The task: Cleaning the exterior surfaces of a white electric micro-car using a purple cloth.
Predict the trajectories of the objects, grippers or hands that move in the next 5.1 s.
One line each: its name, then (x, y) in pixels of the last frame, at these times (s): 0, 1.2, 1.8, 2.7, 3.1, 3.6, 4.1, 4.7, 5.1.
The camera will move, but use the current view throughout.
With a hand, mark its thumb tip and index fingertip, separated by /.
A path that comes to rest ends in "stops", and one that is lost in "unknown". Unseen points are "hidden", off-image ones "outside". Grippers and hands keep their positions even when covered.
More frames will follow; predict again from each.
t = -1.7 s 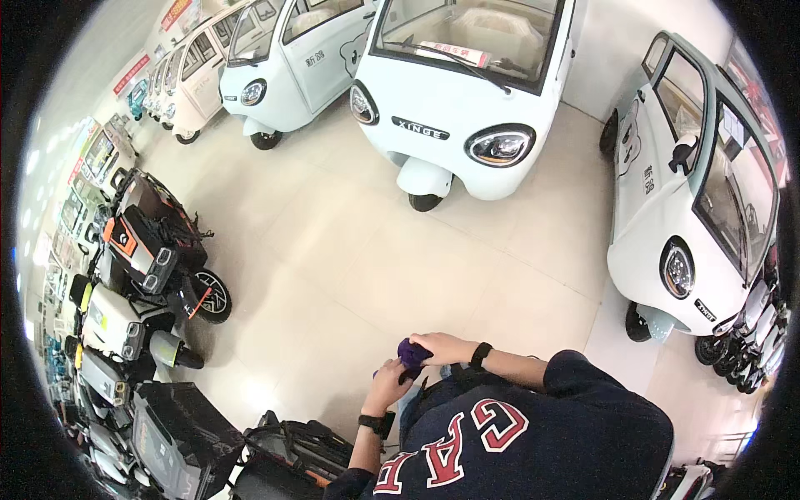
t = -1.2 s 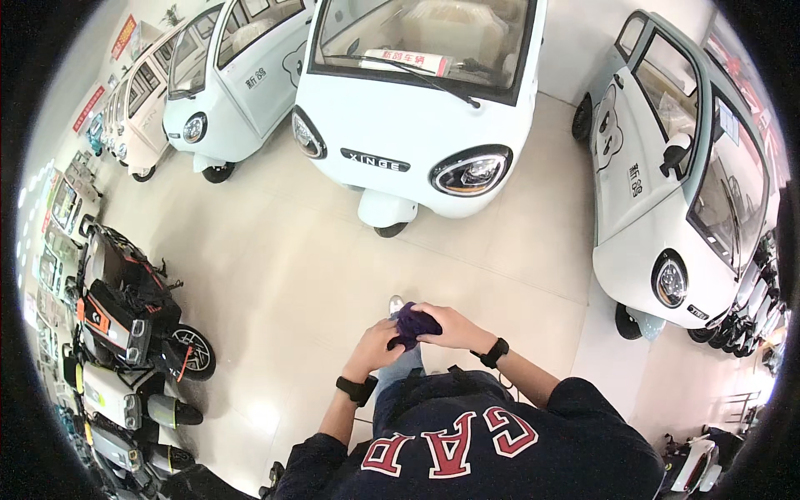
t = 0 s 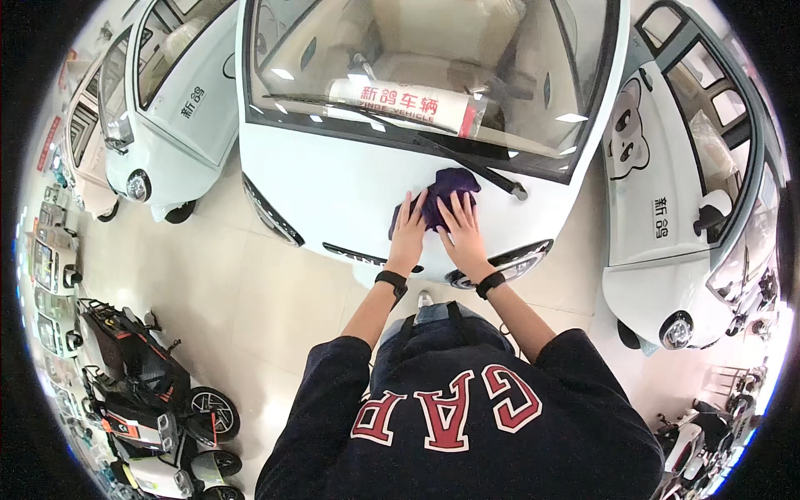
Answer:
purple cleaning cloth: (436, 201) (330, 181) (388, 199) (326, 176) (387, 185) (476, 225) (475, 240) (538, 227) (560, 182)
left hand: (420, 224)/(427, 210) (309, 214)/(308, 188) (373, 222)/(381, 195) (311, 201)/(304, 175) (376, 217)/(376, 189) (458, 254)/(461, 232) (452, 257)/(462, 238) (531, 245)/(538, 224) (560, 199)/(563, 171)
right hand: (439, 225)/(439, 196) (312, 195)/(302, 171) (386, 214)/(399, 186) (317, 191)/(306, 164) (387, 205)/(381, 173) (476, 247)/(475, 214) (469, 260)/(481, 228) (540, 241)/(559, 215) (562, 195)/(573, 162)

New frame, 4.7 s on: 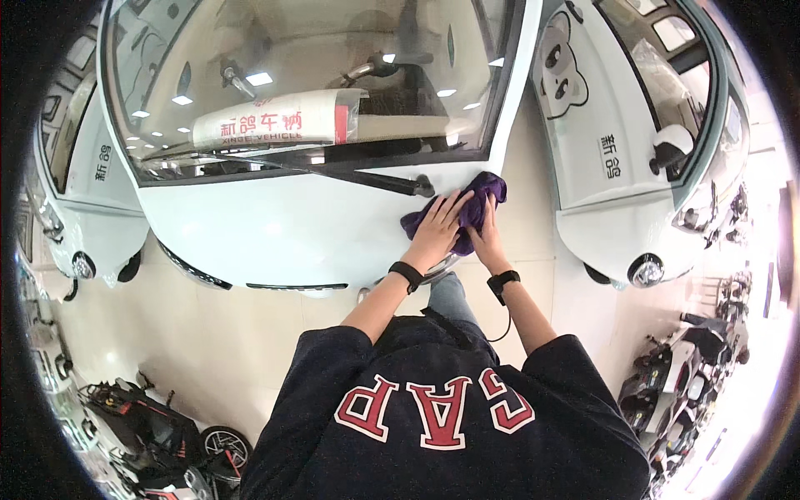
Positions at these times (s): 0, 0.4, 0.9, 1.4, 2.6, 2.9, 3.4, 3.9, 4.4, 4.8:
purple cleaning cloth: (461, 210) (475, 156) (463, 178) (463, 173) outside outside outside outside outside outside
left hand: (456, 233)/(459, 208) (479, 175)/(476, 143) (458, 207)/(456, 181) (321, 392)/(314, 365) outside (515, 29)/outside outside outside unknown
right hand: (467, 223)/(484, 190) (481, 170)/(487, 129) (468, 197)/(462, 162) (461, 184)/(453, 150) outside outside outside outside (688, 69)/(687, 60) (592, 6)/outside

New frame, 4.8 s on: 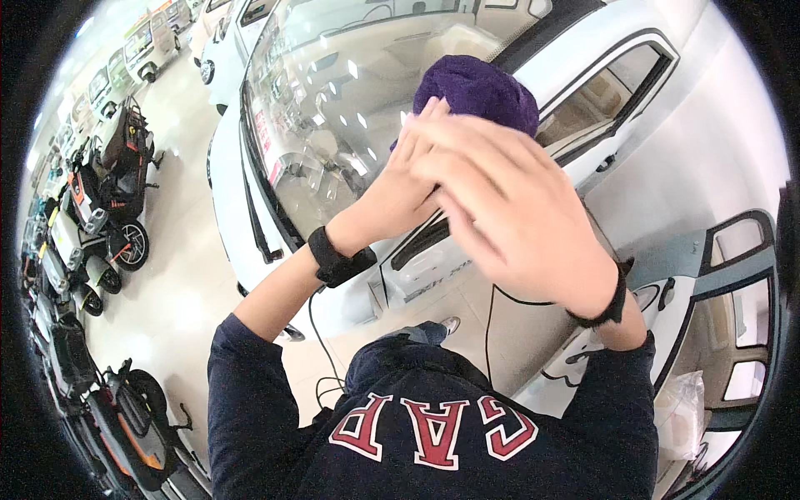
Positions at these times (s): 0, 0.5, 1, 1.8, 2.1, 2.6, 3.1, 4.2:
purple cleaning cloth: (469, 115) (413, 181) (352, 230) (418, 151) (359, 226) (349, 245) (373, 250) (472, 213)
left hand: (460, 188)/(461, 118) (389, 248)/(379, 194) (342, 267)/(326, 228) (402, 200)/(398, 145) (349, 268)/(332, 225) (349, 281)/(330, 244) (391, 281)/(382, 261) (474, 216)/(470, 196)
right hand: (460, 202)/(437, 164) (390, 195)/(363, 163) (344, 241)/(319, 215) (413, 156)/(392, 122) (350, 240)/(329, 210) (344, 259)/(326, 234) (406, 276)/(391, 264) (493, 215)/(484, 202)

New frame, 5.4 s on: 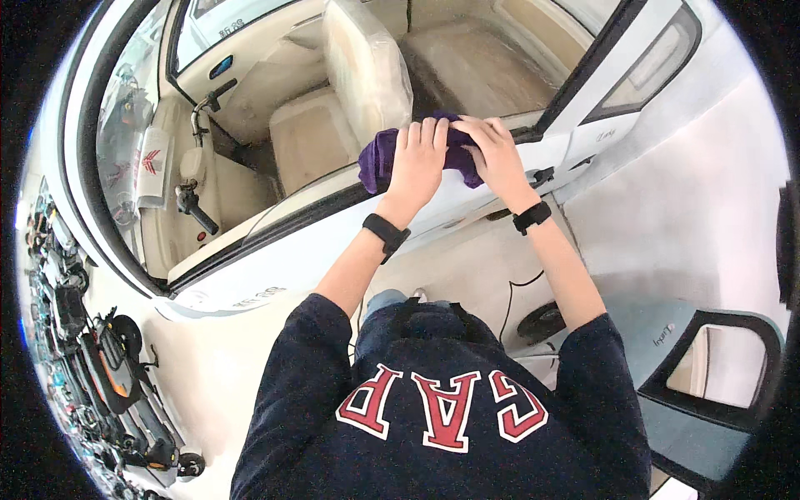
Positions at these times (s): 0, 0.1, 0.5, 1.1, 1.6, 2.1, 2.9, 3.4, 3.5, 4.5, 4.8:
purple cleaning cloth: (422, 152) (424, 154) (394, 170) (311, 206) (314, 198) (445, 152) (500, 163) (408, 193) (402, 195) (505, 163) (466, 175)
left hand: (441, 147)/(440, 118) (440, 147)/(440, 117) (399, 158)/(398, 129) (285, 217)/(272, 195) (289, 206)/(277, 187) (452, 147)/(446, 119) (500, 175)/(512, 158) (392, 214)/(398, 193) (385, 217)/(391, 195) (497, 174)/(509, 155) (449, 196)/(458, 174)
right hand: (466, 146)/(456, 121) (466, 148)/(456, 120) (420, 154)/(407, 128) (294, 204)/(291, 190) (309, 196)/(302, 181) (478, 140)/(466, 114) (536, 176)/(523, 153) (441, 196)/(419, 183) (434, 199)/(411, 186) (536, 160)/(518, 148) (491, 167)/(470, 161)

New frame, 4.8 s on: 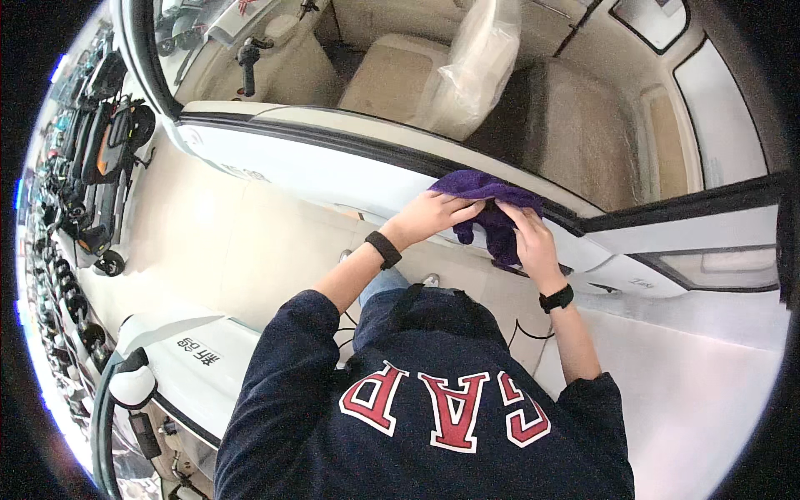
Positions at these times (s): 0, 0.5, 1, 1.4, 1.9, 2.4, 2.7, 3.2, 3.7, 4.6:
purple cleaning cloth: (489, 209) (347, 164) (254, 141) (223, 135) (213, 132) (220, 134) (224, 136) (181, 101) (192, 123) (216, 140)
left hand: (458, 214)/(482, 202) (327, 176)/(343, 155) (252, 157)/(252, 131) (223, 149)/(220, 126) (211, 138)/(200, 112) (223, 137)/(217, 119) (227, 144)/(219, 121) (183, 122)/(166, 103) (188, 133)/(184, 125) (214, 148)/(214, 137)
right hand: (517, 221)/(501, 199) (371, 173)/(348, 151) (265, 154)/(249, 131) (231, 143)/(217, 122) (217, 122)/(201, 105) (233, 131)/(220, 112) (238, 135)/(223, 115) (195, 122)/(169, 103) (187, 126)/(167, 118) (217, 140)/(204, 129)

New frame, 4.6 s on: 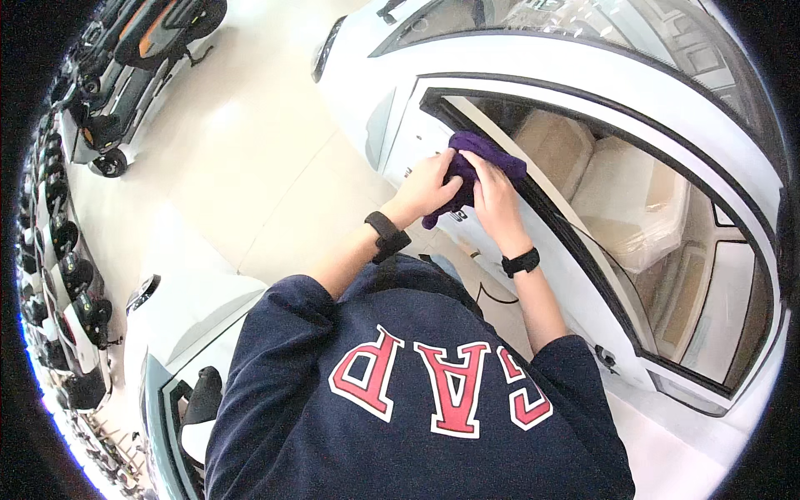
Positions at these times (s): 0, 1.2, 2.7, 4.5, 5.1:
purple cleaning cloth: (472, 171) (457, 153) (610, 273) (665, 369) (683, 380)
left hand: (458, 174)/(454, 154) (436, 158)/(446, 135) (594, 257)/(621, 250) (656, 371)/(667, 376) (674, 378)/(688, 382)
right hand: (479, 177)/(468, 149) (465, 172)/(468, 137) (613, 283)/(628, 267) (653, 373)/(671, 374) (676, 382)/(693, 382)

